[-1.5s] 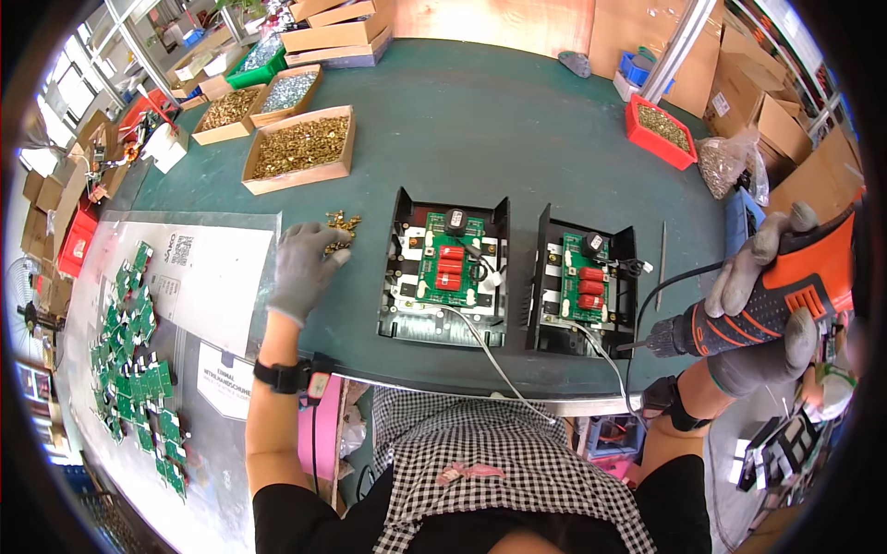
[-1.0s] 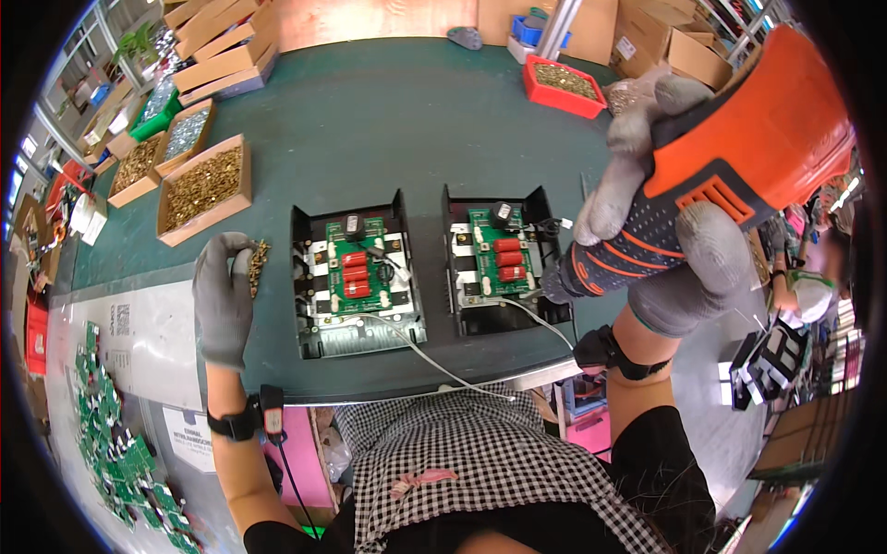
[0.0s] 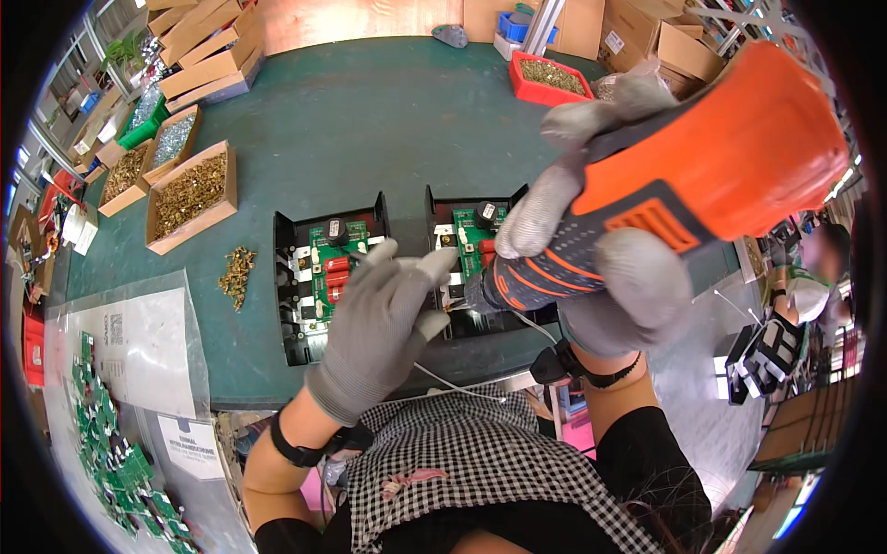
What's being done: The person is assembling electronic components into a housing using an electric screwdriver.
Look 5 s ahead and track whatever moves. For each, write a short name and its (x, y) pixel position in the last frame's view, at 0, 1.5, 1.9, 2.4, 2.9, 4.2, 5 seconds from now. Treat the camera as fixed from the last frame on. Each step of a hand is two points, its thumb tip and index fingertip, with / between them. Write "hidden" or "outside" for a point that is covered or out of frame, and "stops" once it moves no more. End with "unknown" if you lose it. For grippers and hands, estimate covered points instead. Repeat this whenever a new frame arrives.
orange electric screwdriver: (665, 194) (559, 150) (540, 141) (512, 135) (526, 144) (551, 154) (517, 146)
left hand: (435, 314)/(444, 258) (443, 355)/(437, 292) (432, 363)/(436, 295) (429, 354)/(439, 279) (424, 353)/(439, 278) (466, 289)/(481, 251) (438, 352)/(468, 266)
right hand: (605, 233)/(582, 93) (469, 208)/(495, 111) (458, 207)/(482, 116) (448, 204)/(478, 122) (476, 207)/(497, 122) (473, 211)/(499, 127) (449, 225)/(483, 125)

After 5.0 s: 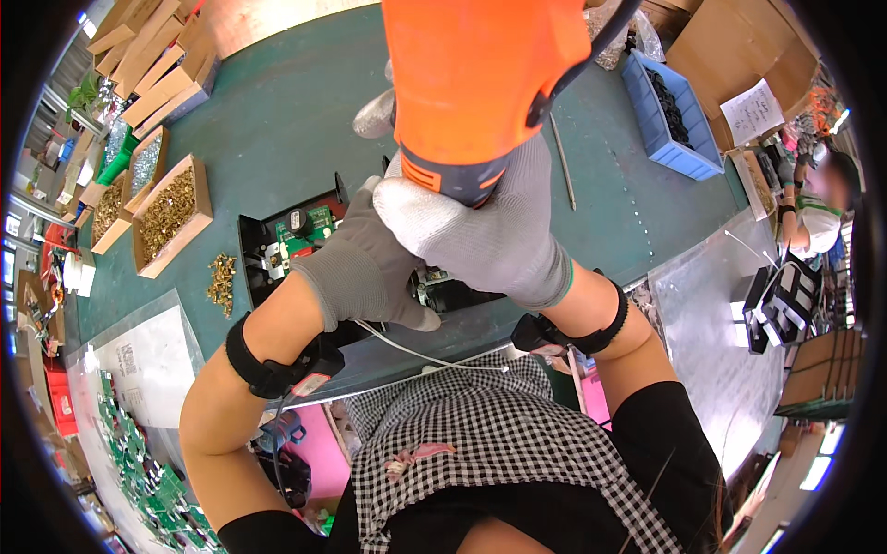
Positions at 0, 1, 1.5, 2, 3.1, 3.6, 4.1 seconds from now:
orange electric screwdriver: (471, 97) (642, 36) outside stops
thin metal rod: (564, 162) (564, 162) (558, 165) (561, 216) hidden hidden (581, 181)
left hand: (424, 332)/(447, 235) (424, 262)/(421, 256) (351, 225)/(349, 244) (402, 329)/(391, 314) (431, 338)/(423, 318) (417, 347)/(424, 324) (422, 324)/(418, 312)
right hand: (383, 205)/(403, 82) (619, 46)/(604, 12) (563, 178)/(554, 164) (639, 217)/(603, 212) (517, 181)/(466, 230) (385, 262)/(386, 267) (687, 96)/(631, 125)

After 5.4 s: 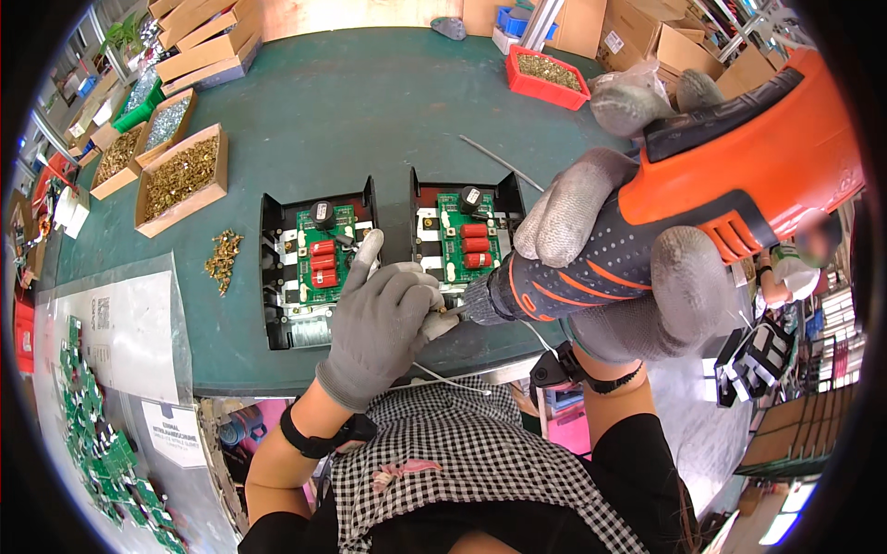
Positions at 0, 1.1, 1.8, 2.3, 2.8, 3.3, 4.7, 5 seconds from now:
orange electric screwdriver: (679, 208) (639, 193) (558, 133) (602, 120) (516, 120) (529, 169) (508, 144) (500, 146)
left hand: (449, 318)/(429, 303) (430, 309)/(412, 289) (279, 268)/(272, 250) (224, 271)/(224, 260) (249, 248)/(245, 231) (309, 304)/(303, 261) (320, 340)/(327, 278) (316, 340)/(330, 283)
right hand: (671, 249)/(627, 85) (536, 220)/(555, 174) (469, 175)/(498, 114) (557, 105)/(539, 42) (390, 156)/(407, 12) (448, 209)/outside (384, 187)/(405, 124) (377, 195)/(402, 102)

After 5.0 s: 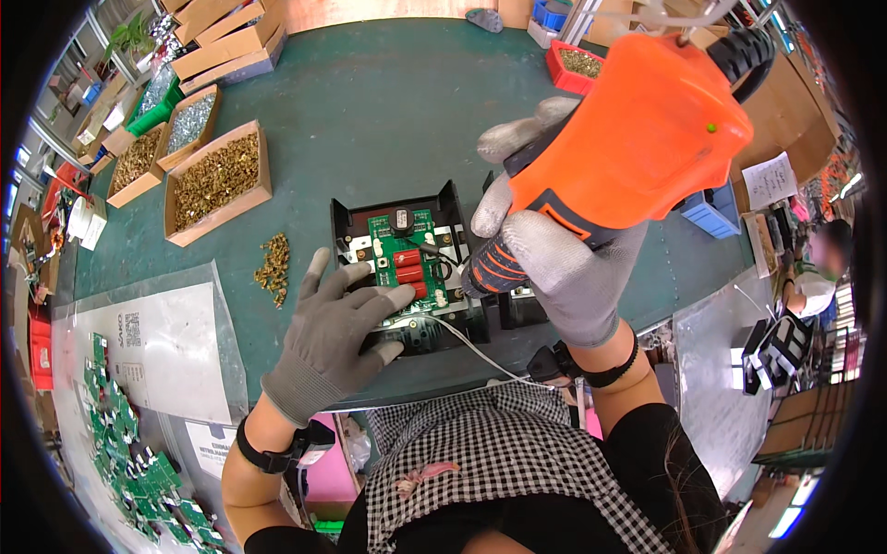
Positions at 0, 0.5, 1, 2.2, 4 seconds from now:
orange electric screwdriver: (603, 166) (567, 173) (626, 150) (664, 232) (378, 149)
left hand: (391, 350)/(407, 292) (387, 330)/(397, 292) (293, 237)/(282, 237) (384, 321)/(366, 288) (387, 262)/(406, 218)
right hand: (507, 217)/(532, 121) (475, 228)/(493, 126) (511, 222)/(543, 58) (446, 271)/(437, 173) (295, 268)/(311, 161)

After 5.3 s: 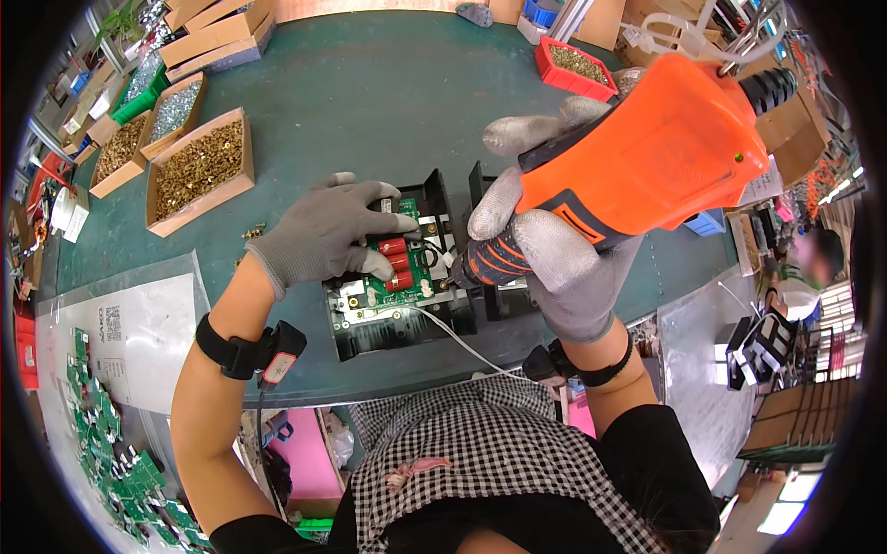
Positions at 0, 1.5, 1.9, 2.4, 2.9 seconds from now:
orange electric screwdriver: (617, 173) (698, 202) (682, 193) (667, 172) (673, 182)
left hand: (389, 283)/(407, 224) (443, 203)/(458, 166) (514, 246)/(529, 215) (510, 233)/(530, 213) (520, 227)/(525, 211)
right hand: (500, 218)/(549, 118) (634, 229)/(671, 124) (596, 215)/(634, 133) (602, 197)/(640, 115) (596, 211)/(616, 174)

